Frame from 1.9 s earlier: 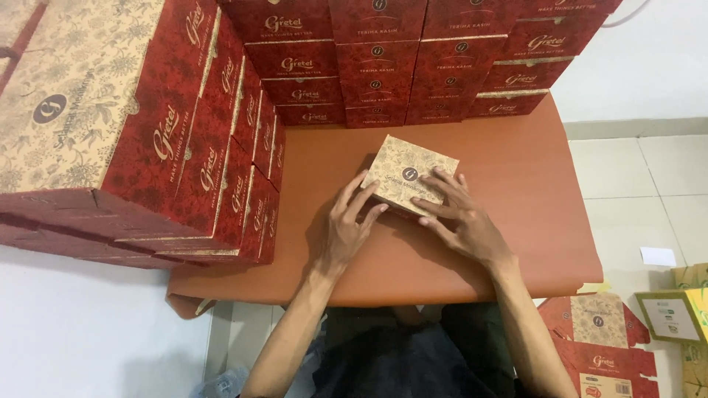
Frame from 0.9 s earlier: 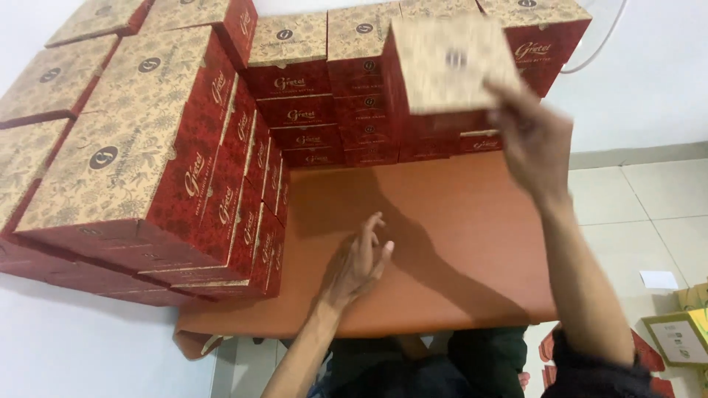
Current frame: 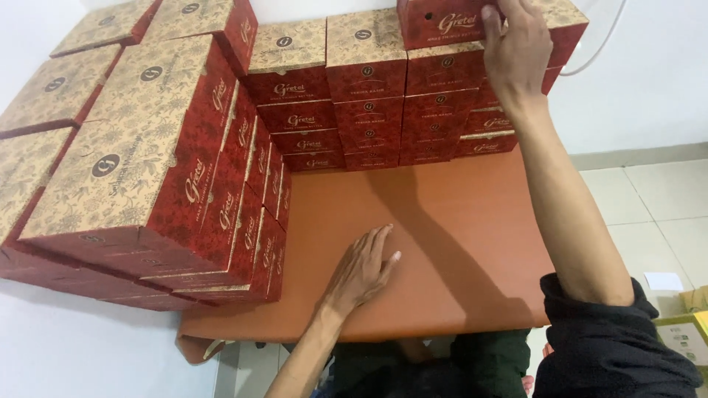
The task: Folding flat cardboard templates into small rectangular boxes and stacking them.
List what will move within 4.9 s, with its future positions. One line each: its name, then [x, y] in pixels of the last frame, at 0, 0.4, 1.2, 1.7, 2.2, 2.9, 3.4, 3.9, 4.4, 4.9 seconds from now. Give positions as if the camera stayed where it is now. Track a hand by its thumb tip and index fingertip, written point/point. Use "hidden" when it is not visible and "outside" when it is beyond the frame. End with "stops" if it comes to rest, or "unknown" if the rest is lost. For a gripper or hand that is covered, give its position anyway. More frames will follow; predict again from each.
flat cardboard box template: [595, 358] [595, 358] hidden hidden outside [476, 281] [411, 273] [422, 206] [400, 191] [400, 183]
left hand: [394, 255]/[388, 226] [394, 256]/[386, 226] [400, 257]/[394, 229] [400, 260]/[395, 230] [402, 257]/[395, 226] [392, 283]/[383, 261] [398, 198]/[412, 185] [389, 159]/[387, 129] [369, 203]/[349, 166] [365, 207]/[342, 169]
right hand: [488, 7]/outside [649, 195]/[679, 171] unknown

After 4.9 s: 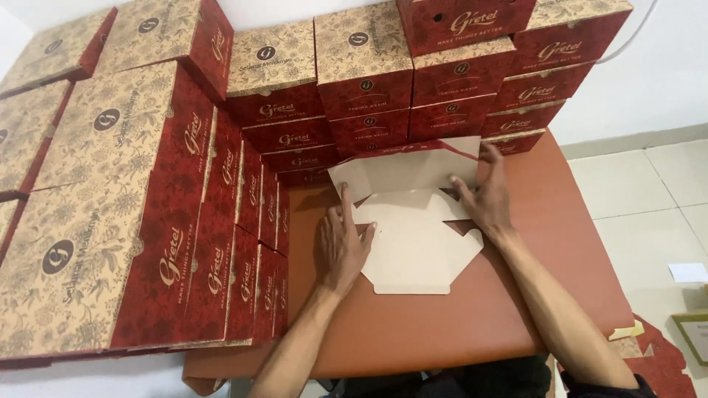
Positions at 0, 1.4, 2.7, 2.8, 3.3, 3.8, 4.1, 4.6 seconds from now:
left hand: [372, 226]/[344, 186] [379, 222]/[364, 195] [373, 222]/[372, 186] [378, 226]/[362, 187] [387, 238]/[352, 186] [395, 250]/[394, 227] [401, 259]/[405, 234] [401, 277]/[401, 226]
right hand: [450, 177]/[484, 142] [428, 213]/[429, 207] [441, 204]/[431, 186] [450, 198]/[440, 182] [467, 192]/[469, 172] [422, 241]/[420, 244] [419, 239]/[410, 223] [430, 259]/[426, 230]

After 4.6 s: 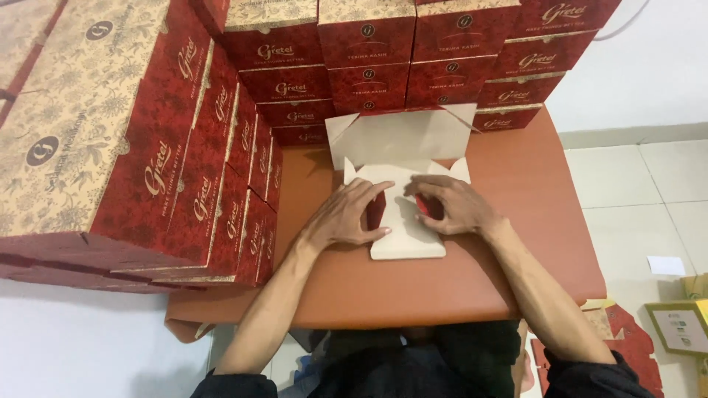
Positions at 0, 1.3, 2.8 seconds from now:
flat cardboard box template: [404, 180] [395, 221] [403, 216]
left hand: [386, 234]/[391, 185] [389, 328]/[374, 278] [398, 302]/[392, 263]
right hand: [416, 220]/[416, 194] [439, 312]/[445, 297] [425, 302]/[437, 259]

